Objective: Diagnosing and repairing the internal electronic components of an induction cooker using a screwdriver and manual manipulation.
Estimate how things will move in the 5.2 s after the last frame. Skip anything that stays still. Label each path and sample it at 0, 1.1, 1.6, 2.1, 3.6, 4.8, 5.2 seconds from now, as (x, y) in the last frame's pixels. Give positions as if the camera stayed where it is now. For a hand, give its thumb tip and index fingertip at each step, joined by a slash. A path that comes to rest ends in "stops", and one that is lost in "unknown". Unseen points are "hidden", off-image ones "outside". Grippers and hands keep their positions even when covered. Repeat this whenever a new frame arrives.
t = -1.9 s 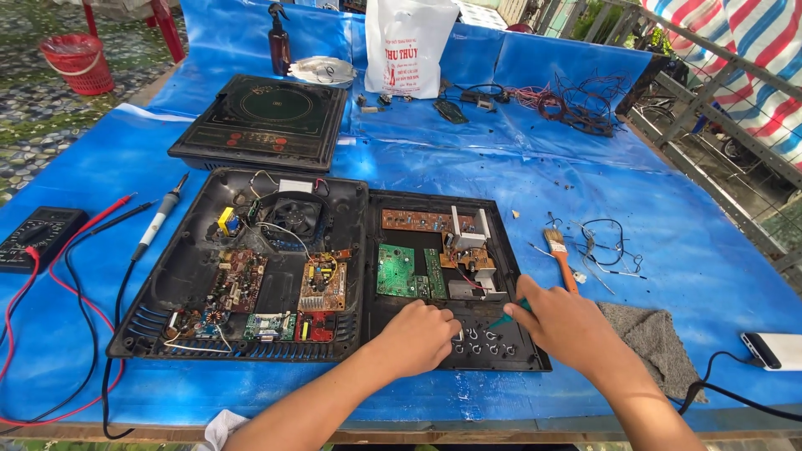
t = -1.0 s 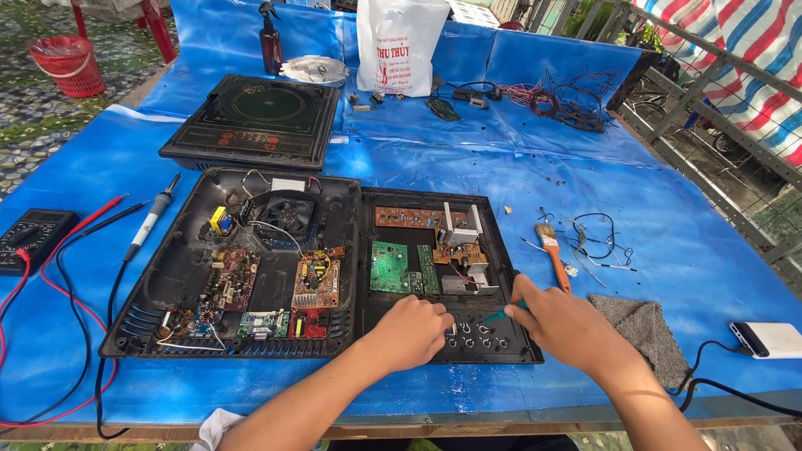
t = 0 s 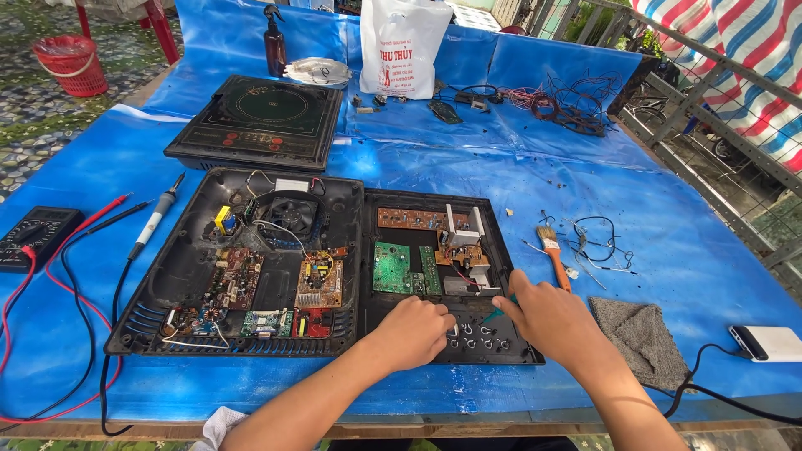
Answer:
green-handled screwdriver: (499, 311) (501, 303) (499, 303) (501, 305) (499, 294) (498, 293) (502, 285)
right hand: (502, 303)/(515, 301) (508, 296)/(512, 286) (499, 288)/(515, 292) (506, 299)/(509, 295) (506, 279)/(510, 281) (508, 284)/(511, 284) (507, 279)/(518, 279)

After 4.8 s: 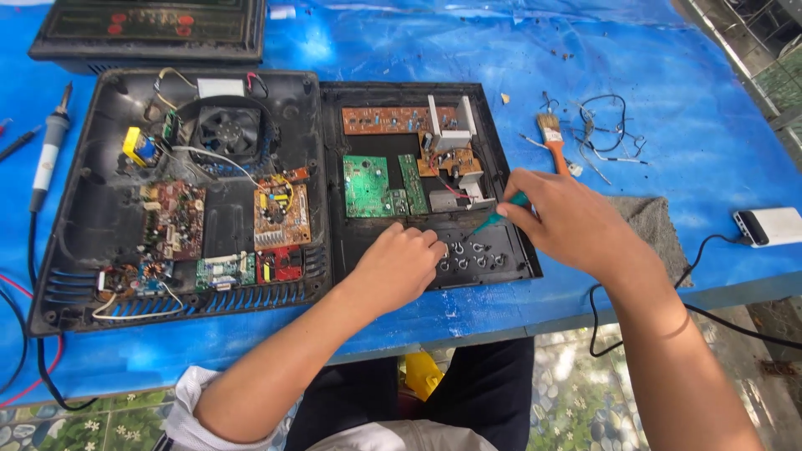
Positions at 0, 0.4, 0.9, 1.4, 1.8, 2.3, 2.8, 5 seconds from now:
left hand: (430, 266)/(435, 253) (427, 269)/(433, 256) (426, 268)/(433, 255) (448, 302)/(458, 303) (405, 404)/(393, 418) (406, 450)/(421, 442) (417, 442)/(414, 448) (355, 371)/(338, 340)
right hand: (509, 206)/(511, 205) (507, 200)/(520, 197) (510, 214)/(510, 209) (490, 208)/(512, 205) (484, 213)/(512, 207) (488, 217)/(517, 212) (497, 217)/(520, 212) unknown

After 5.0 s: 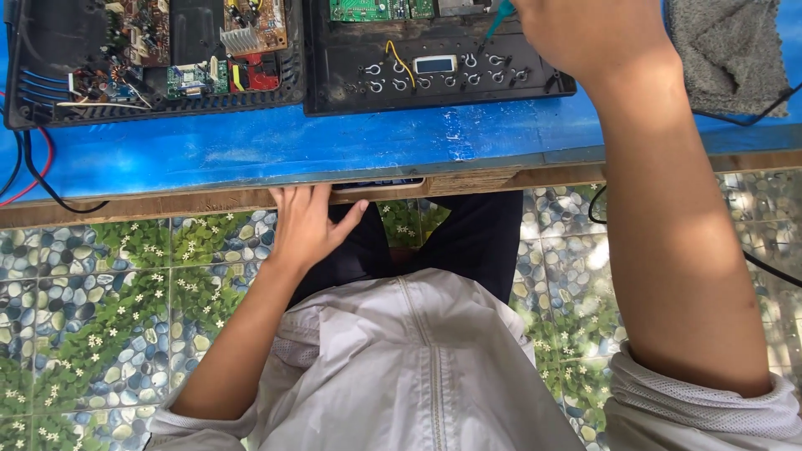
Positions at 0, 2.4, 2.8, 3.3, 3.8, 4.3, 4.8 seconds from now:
smartphone with light-colored edges: (373, 184) (375, 201) (377, 202) (361, 208) (356, 206) (360, 206) (352, 233)
left hand: (353, 210)/(334, 177) (362, 219)/(332, 215) (362, 221)/(336, 206) (359, 221)/(337, 212) (351, 218)/(338, 207) (370, 214)/(321, 225) (353, 247)/(319, 221)

